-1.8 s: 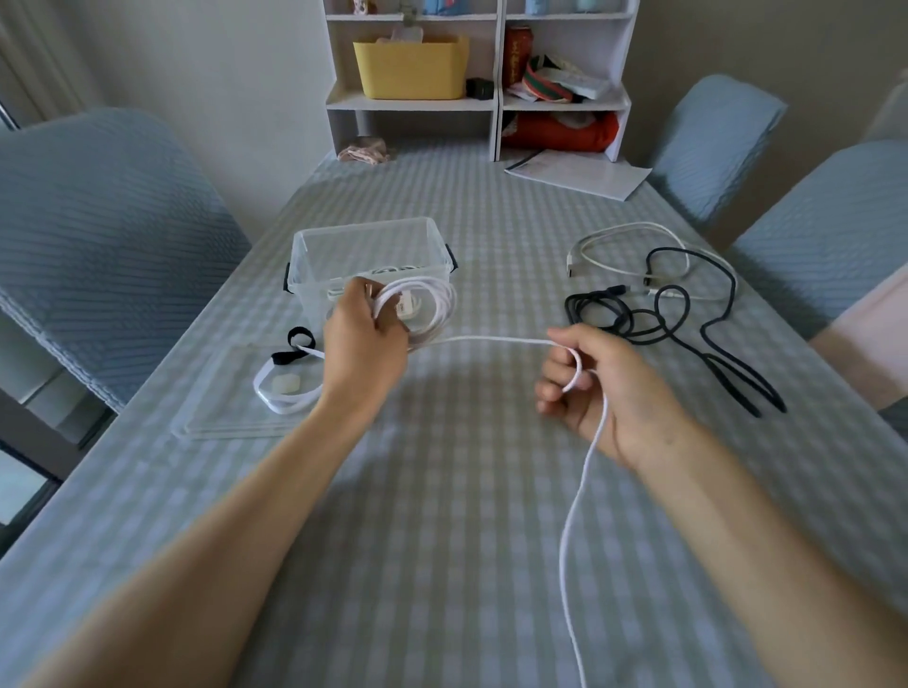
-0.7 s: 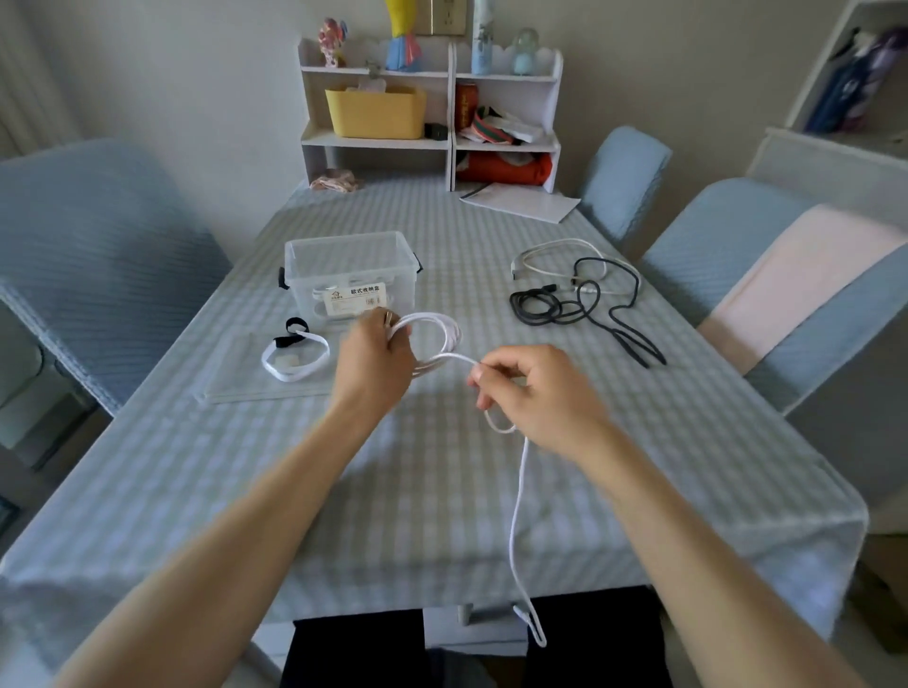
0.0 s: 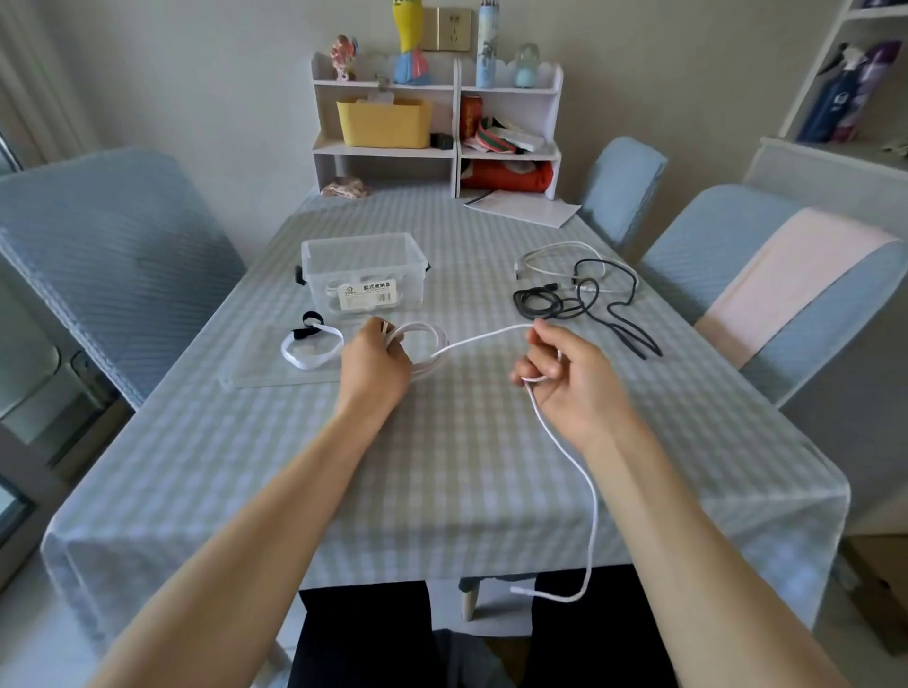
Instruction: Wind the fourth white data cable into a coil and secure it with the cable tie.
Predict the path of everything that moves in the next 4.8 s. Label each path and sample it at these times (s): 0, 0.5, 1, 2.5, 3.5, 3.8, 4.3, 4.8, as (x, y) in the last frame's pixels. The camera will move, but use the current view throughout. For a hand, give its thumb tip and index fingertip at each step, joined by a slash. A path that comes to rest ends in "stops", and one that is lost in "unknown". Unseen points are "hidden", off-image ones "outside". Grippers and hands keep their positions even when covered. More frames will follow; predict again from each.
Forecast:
white data cable: (420, 348) (427, 355) (442, 366) (452, 343) (470, 353) (475, 351) (472, 350) (496, 325)
left hand: (385, 341)/(393, 343) (388, 346)/(396, 347) (397, 354)/(408, 343) (423, 326)/(422, 323) (457, 337)/(452, 308) (462, 338)/(475, 299) (469, 321)/(431, 290) (438, 276)/(442, 275)
right hand: (530, 325)/(530, 338) (505, 352)/(485, 362) (468, 333)/(494, 353) (505, 329)/(462, 318) (484, 340)/(480, 324) (484, 335)/(477, 327) (490, 336)/(496, 327) (522, 313)/(517, 306)

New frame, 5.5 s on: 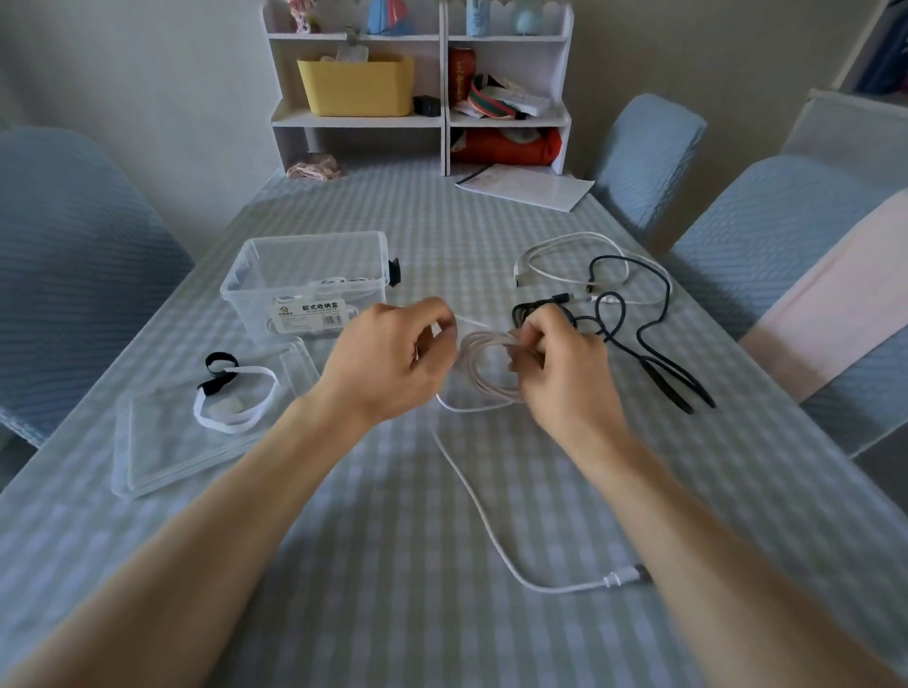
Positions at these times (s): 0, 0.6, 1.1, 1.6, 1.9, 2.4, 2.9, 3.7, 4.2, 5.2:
white data cable: (487, 366) (474, 374) (477, 378) (478, 376) (473, 360) (477, 341) (440, 308) (348, 309) (419, 321) (458, 355)
left hand: (449, 329)/(452, 332) (461, 362)/(434, 344) (468, 362)/(457, 348) (477, 367)/(485, 359) (469, 332)/(461, 357) (486, 350)/(455, 362) (429, 298)/(435, 341) (352, 305)/(375, 300) (397, 298)/(402, 335) (438, 328)/(440, 365)
right hand: (519, 349)/(523, 348) (496, 357)/(503, 356) (495, 359)/(498, 355) (499, 362)/(503, 386) (489, 347)/(491, 367) (498, 336)/(489, 347) (489, 337)/(492, 357) (467, 332)/(470, 352) (533, 304)/(527, 329) (529, 347)/(496, 306)

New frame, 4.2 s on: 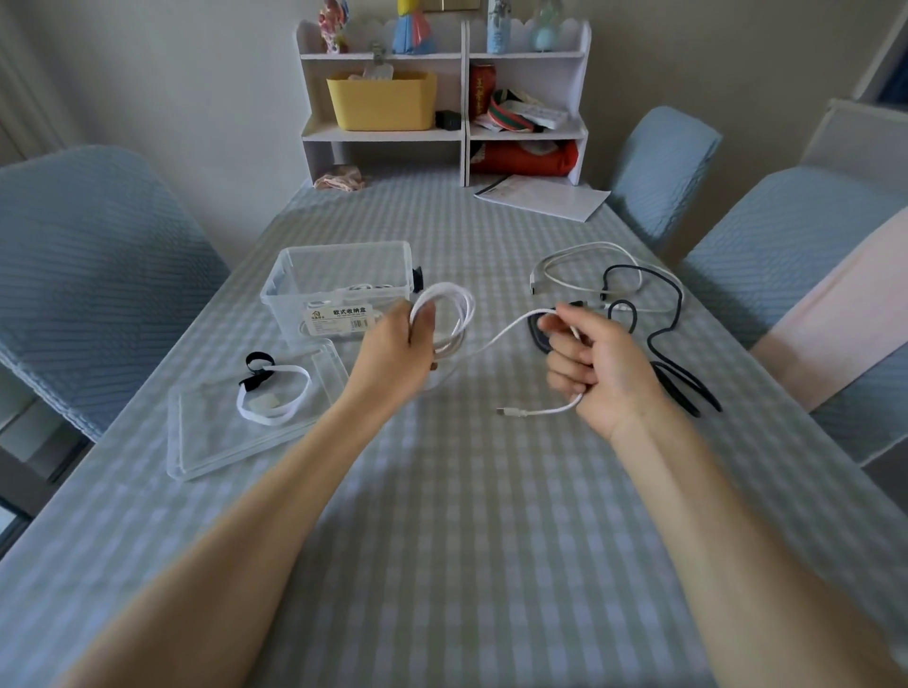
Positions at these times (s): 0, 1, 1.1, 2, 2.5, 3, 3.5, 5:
white data cable: (444, 322) (480, 355) (484, 361) (487, 398) (478, 384) (482, 386) (487, 376) (513, 347)
left hand: (424, 301)/(428, 335) (462, 329)/(463, 364) (467, 334)/(463, 364) (467, 384)/(470, 369) (449, 372)/(449, 368) (459, 372)/(457, 369) (463, 358)/(451, 358) (453, 308)/(459, 309)
right hand: (551, 308)/(545, 331) (547, 348)/(516, 309) (529, 340)/(510, 318) (498, 387)/(490, 370) (517, 349)/(542, 348) (493, 379)/(488, 339) (495, 358)/(490, 357) (538, 336)/(538, 358)

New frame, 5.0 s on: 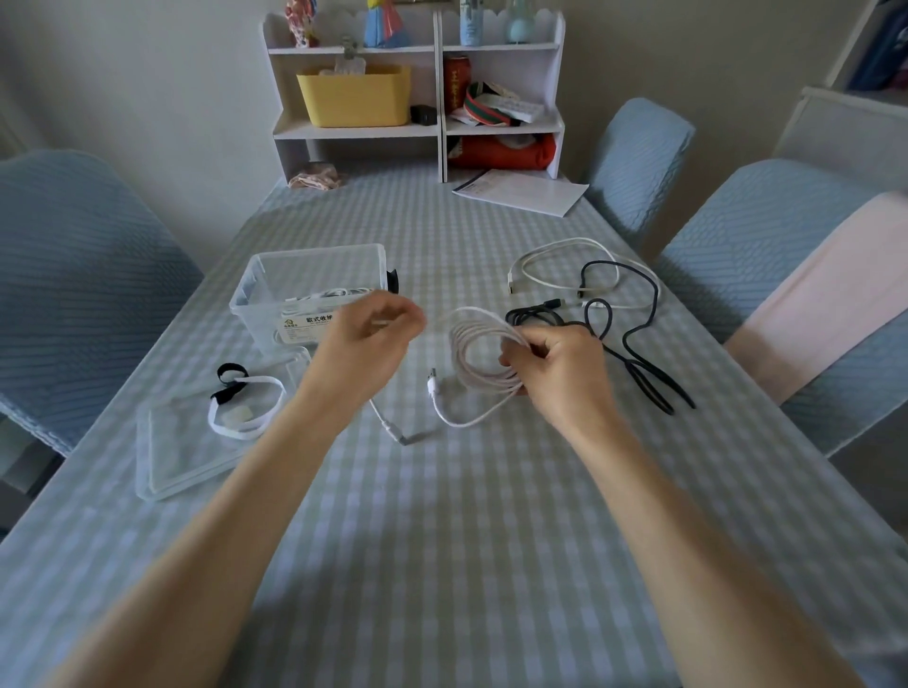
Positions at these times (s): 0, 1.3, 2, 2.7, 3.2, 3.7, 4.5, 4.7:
white data cable: (484, 355) (399, 348) (456, 377) (481, 350) (470, 386) (472, 393) (465, 401) (461, 399)
left hand: (420, 318)/(426, 319) (369, 331)/(381, 344) (430, 357)/(422, 364) (424, 341)/(430, 385) (418, 347)/(434, 320) (445, 379)/(443, 389) (436, 371)/(455, 350) (430, 373)/(457, 349)
right hand: (508, 342)/(510, 363) (467, 465)/(459, 440) (455, 377)/(461, 326) (493, 350)/(491, 348) (484, 371)/(478, 375) (476, 368)/(477, 338) (459, 383)/(462, 358) (465, 378)/(471, 398)

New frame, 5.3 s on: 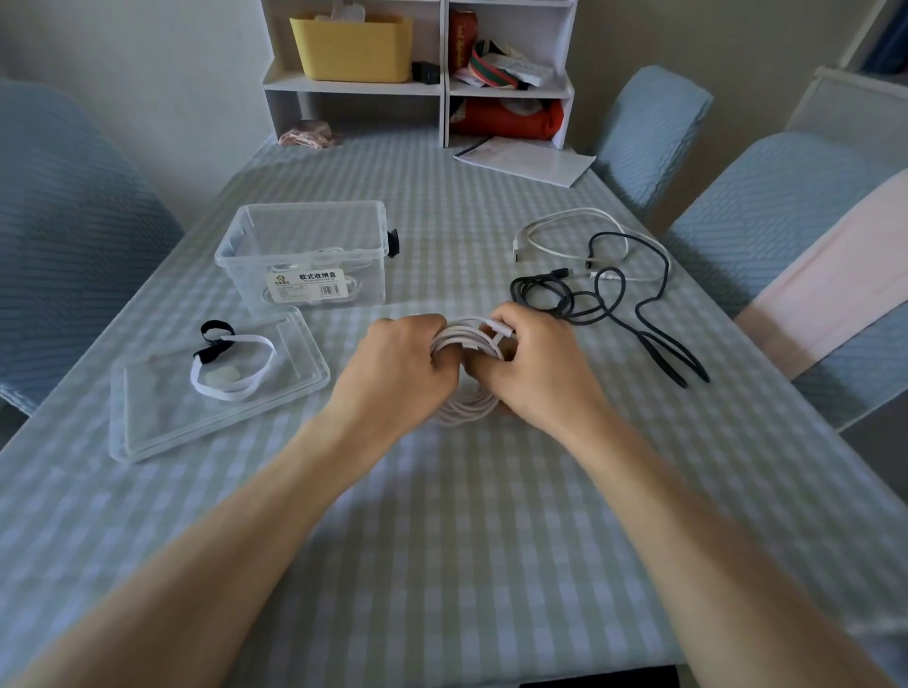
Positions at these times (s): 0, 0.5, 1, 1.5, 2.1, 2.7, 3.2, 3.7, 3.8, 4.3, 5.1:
white data cable: (468, 366) (466, 380) (468, 374) (477, 373) (455, 355) (456, 357) (465, 368) (455, 375) (458, 382) (395, 362) (141, 382)
left hand: (441, 339)/(428, 363) (447, 353)/(430, 373) (425, 360)/(459, 366) (435, 362)/(457, 379) (427, 342)/(439, 366) (453, 404)/(465, 354) (403, 409)/(423, 369) (436, 376)/(426, 377) (439, 377)/(429, 369) (349, 398)/(341, 372) (128, 403)/(119, 417)
right hand: (467, 355)/(487, 354) (476, 365)/(481, 377) (482, 374)/(510, 390) (477, 364)/(500, 378) (463, 372)/(480, 341) (477, 347)/(477, 336) (470, 374)/(489, 374) (479, 379)/(480, 370) (465, 385)/(466, 367) (487, 368)/(464, 357) (239, 388)/(235, 372)

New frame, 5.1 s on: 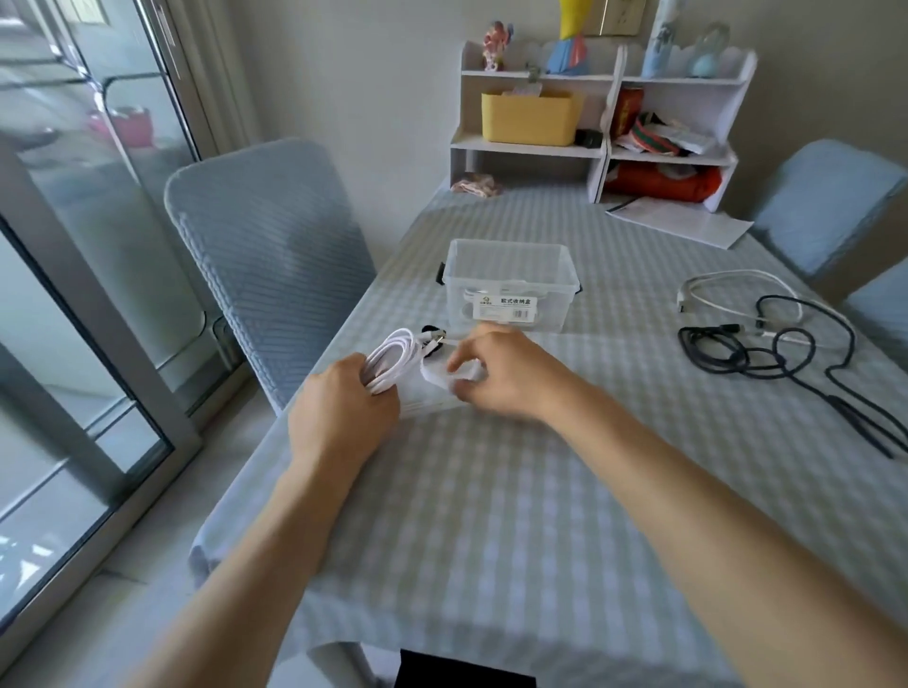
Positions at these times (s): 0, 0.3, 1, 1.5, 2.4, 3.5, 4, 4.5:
white data cable: (389, 362) (393, 363) (359, 343) (363, 343) (401, 352) (580, 423) (564, 395) (570, 383)
white cable tie: (457, 345) (451, 363) (447, 361) (473, 355) (518, 346) hidden (651, 443) (614, 428)
white cable tie: (437, 379) (437, 379) hidden hidden (447, 384) (460, 373) stops
left hand: (379, 376)/(369, 386) (379, 378)/(368, 391) (401, 381)/(380, 381) (396, 381)/(374, 380) (438, 376)/(418, 373) (571, 434)/(548, 449) (563, 411)/(539, 427) (574, 395)/(548, 411)
right hand: (451, 380)/(447, 367) (453, 373)/(450, 374) (454, 394)/(440, 384) (504, 363)/(497, 370) (540, 371)/(531, 374) (655, 489)/(657, 481) (704, 428)/(690, 425) (652, 415)/(646, 417)

